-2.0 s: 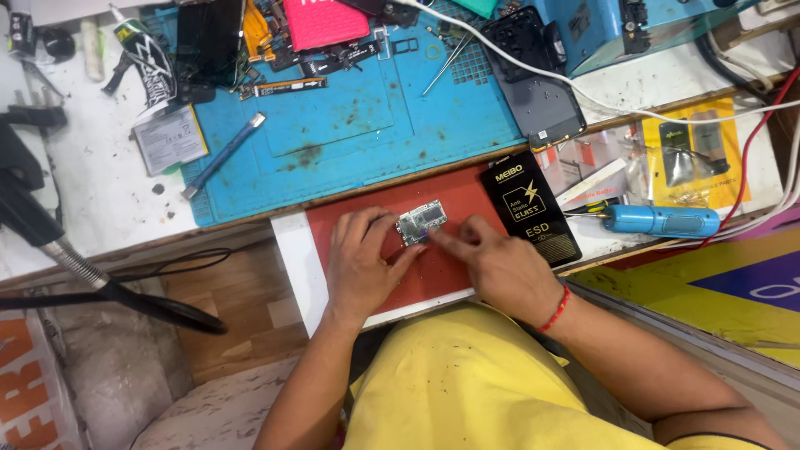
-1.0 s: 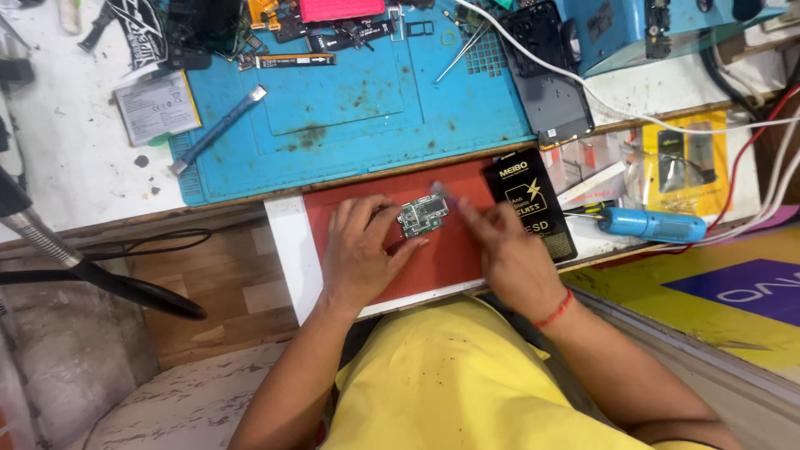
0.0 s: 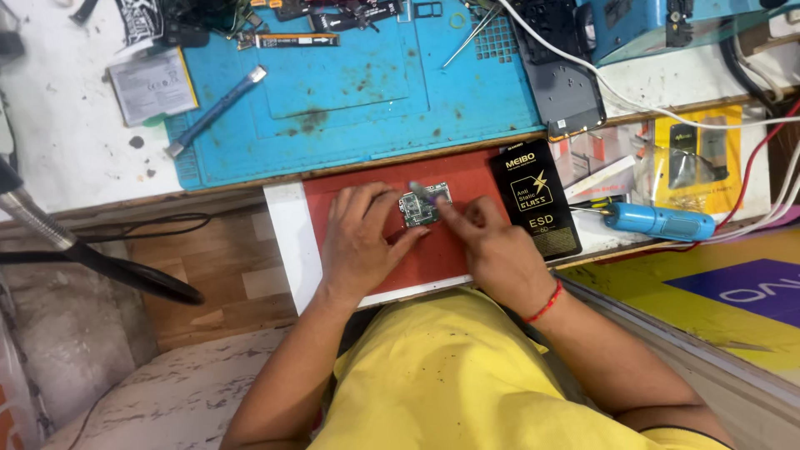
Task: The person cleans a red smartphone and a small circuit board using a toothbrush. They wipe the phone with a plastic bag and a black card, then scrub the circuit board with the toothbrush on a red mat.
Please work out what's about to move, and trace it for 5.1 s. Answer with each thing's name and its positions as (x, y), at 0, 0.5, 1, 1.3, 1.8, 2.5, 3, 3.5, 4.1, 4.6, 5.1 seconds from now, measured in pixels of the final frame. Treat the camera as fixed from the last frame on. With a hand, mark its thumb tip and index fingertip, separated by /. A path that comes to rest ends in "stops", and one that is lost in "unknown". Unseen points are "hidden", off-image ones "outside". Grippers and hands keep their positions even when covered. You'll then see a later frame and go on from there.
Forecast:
purple and teal toothbrush: (434, 200) (450, 195) (449, 200) (434, 205) (429, 216) (442, 198) (456, 212) (442, 207) (421, 221) (428, 215) (444, 198)
right hand: (476, 249)/(440, 209) (483, 246)/(450, 206) (483, 247)/(454, 208) (476, 241)/(442, 203) (475, 245)/(443, 207) (478, 249)/(450, 204) (494, 248)/(466, 198) (474, 252)/(447, 204) (473, 242)/(437, 205) (478, 241)/(444, 203) (478, 242)/(447, 201)

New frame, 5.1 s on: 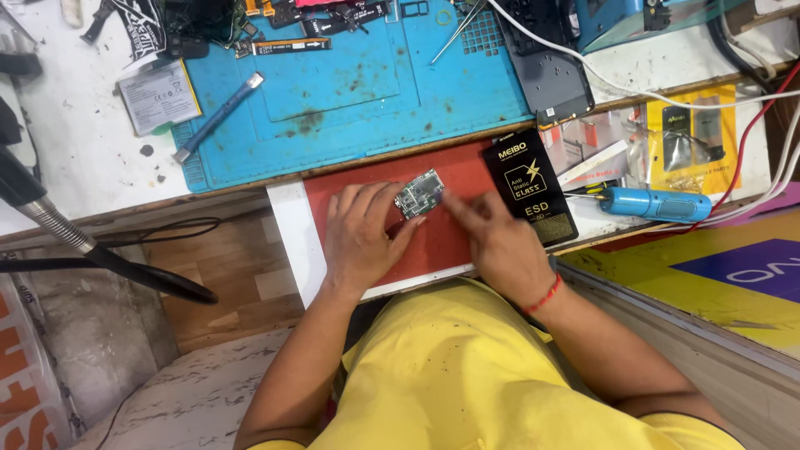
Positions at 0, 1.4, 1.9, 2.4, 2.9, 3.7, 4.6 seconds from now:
purple and teal toothbrush: (440, 194) (424, 209) (435, 198) (428, 202) (426, 204) (434, 181) (420, 205)

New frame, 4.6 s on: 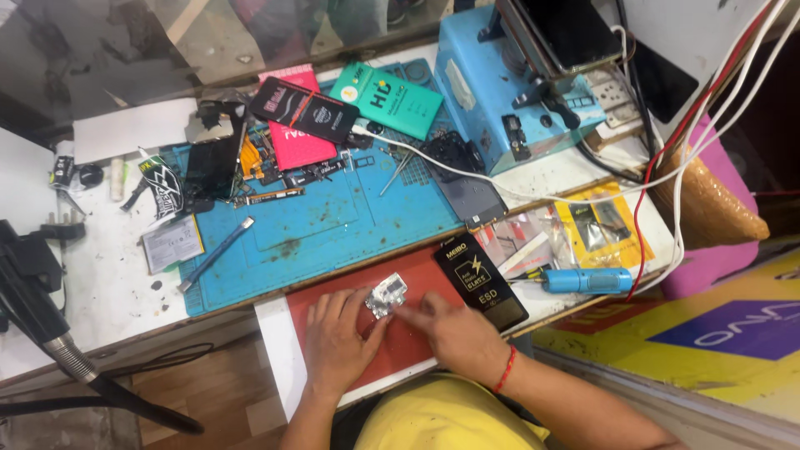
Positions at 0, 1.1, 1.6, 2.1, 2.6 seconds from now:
purple and teal toothbrush: (389, 307) (400, 286) (393, 284) (378, 300) (404, 297)

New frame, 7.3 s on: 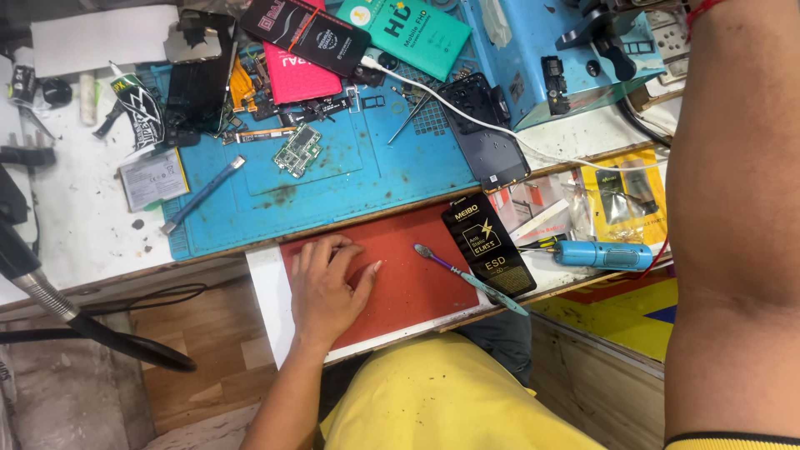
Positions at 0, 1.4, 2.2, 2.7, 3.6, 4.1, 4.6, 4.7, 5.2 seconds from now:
small green circuit board: (298, 151) (340, 201) (378, 254) stops
purple and teal toothbrush: (469, 278) (449, 259) (398, 240) (391, 257) (373, 256) (394, 262) (387, 265) (396, 246) (397, 227)
left hand: (375, 265)/(360, 251) (349, 226)/(321, 203) (388, 280)/(357, 238) (387, 279)/(358, 239) (382, 276)/(354, 234) (380, 275)/(361, 242) stops
right hand: (561, 19)/(570, 12) (456, 267)/(456, 254) (435, 278)/(400, 248) (429, 283)/(394, 254) (425, 282)/(384, 257) (443, 292)/(404, 259) (433, 296)/(396, 263) (435, 284)/(401, 253) (433, 268)/(401, 238)

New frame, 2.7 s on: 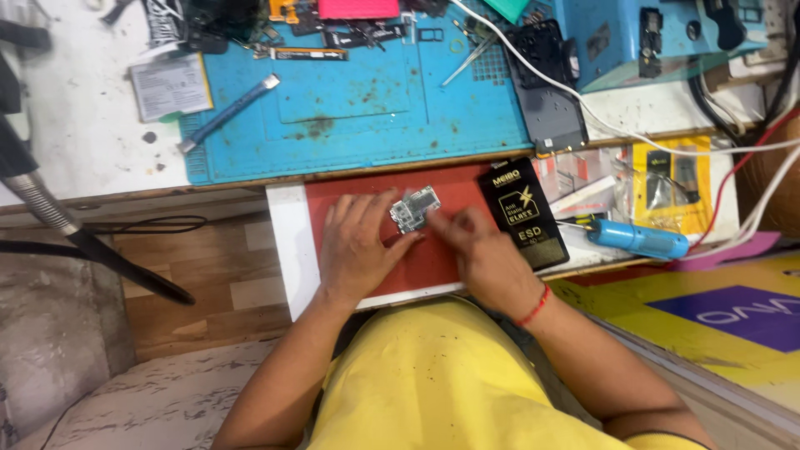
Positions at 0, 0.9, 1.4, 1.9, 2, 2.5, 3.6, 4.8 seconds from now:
purple and teal toothbrush: (426, 214) (407, 210) (428, 220) (420, 222) (432, 203) (439, 183) (409, 204) (437, 203)
right hand: (461, 247)/(430, 212) (456, 245)/(418, 213) (473, 259)/(438, 219) (461, 261)/(429, 222) (465, 249)/(435, 211) (469, 233)/(440, 196) (451, 245)/(416, 207) (473, 247)/(437, 215)

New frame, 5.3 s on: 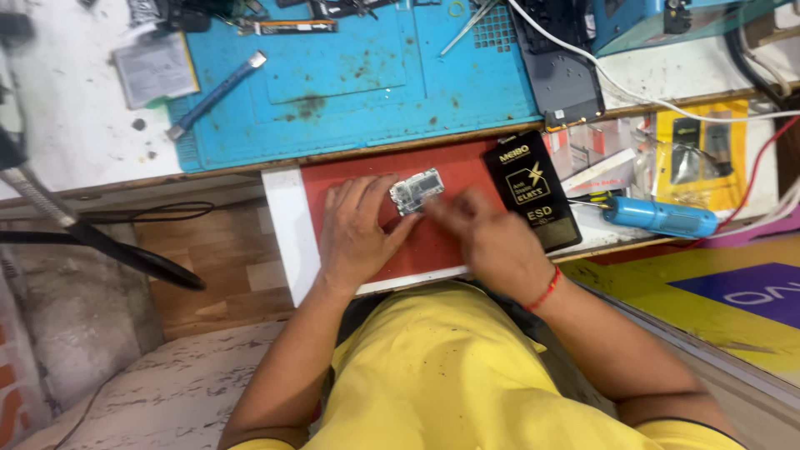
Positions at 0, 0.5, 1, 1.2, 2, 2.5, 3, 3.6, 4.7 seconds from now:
purple and teal toothbrush: (425, 207) (409, 211) (425, 212) (403, 195) (432, 206) (420, 206) (417, 208) (435, 176) (425, 199)
right hand: (467, 231)/(428, 196) (463, 227)/(423, 197) (467, 245)/(429, 207) (454, 239)/(417, 201) (480, 244)/(444, 201) (473, 235)/(437, 198) stops

